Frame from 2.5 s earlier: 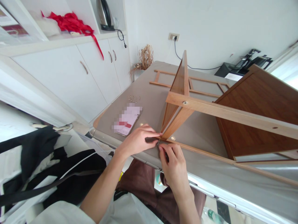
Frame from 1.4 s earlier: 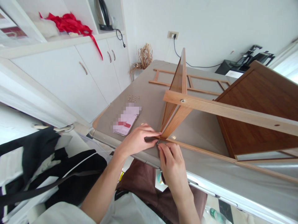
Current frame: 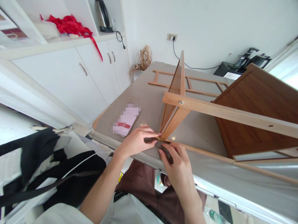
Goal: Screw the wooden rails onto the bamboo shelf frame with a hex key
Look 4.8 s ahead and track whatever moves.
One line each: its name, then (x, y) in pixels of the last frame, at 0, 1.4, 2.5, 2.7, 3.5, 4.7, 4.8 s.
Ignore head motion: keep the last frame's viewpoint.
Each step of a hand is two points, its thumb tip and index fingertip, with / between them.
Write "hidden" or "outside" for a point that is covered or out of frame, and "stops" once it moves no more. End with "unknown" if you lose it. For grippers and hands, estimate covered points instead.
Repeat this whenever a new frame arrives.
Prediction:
right hand: (164, 151)/(163, 146) (169, 152)/(165, 150) (165, 148)/(162, 145) (166, 148)/(162, 145) (170, 150)/(166, 150) stops

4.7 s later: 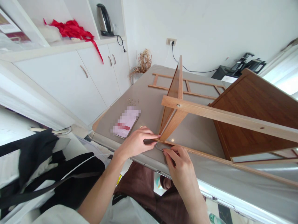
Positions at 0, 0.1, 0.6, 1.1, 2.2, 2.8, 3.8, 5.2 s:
right hand: (168, 153)/(164, 152) (169, 153)/(164, 152) (168, 153)/(165, 150) (168, 153)/(164, 150) (165, 151)/(162, 149) (163, 146)/(158, 143) (167, 155)/(162, 155) (163, 151)/(159, 149)

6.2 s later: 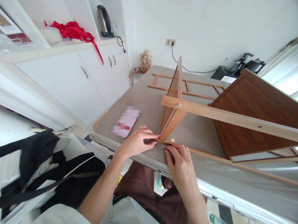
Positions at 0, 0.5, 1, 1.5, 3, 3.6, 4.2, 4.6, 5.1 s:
right hand: (167, 151)/(166, 148) (169, 154)/(164, 153) (165, 150)/(162, 149) (164, 149)/(162, 148) (167, 153)/(164, 153) (163, 150)/(159, 150) (162, 149)/(160, 146) (165, 151)/(162, 148) (166, 151)/(163, 151)

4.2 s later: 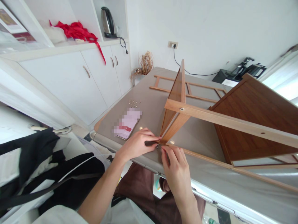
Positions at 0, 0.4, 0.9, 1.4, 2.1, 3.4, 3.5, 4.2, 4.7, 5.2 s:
small metal hex key: (159, 147) (160, 149) (160, 150) (159, 153) (160, 149) (156, 149) (157, 149) (155, 146) (157, 145) (159, 145)
right hand: (164, 152)/(161, 148) (166, 154)/(164, 150) (167, 154)/(164, 154) (168, 156)/(164, 156) (165, 152)/(162, 151) (155, 161)/(150, 153) (157, 160)/(151, 153) (158, 151)/(153, 145) (161, 149)/(157, 145) (164, 149)/(163, 147)

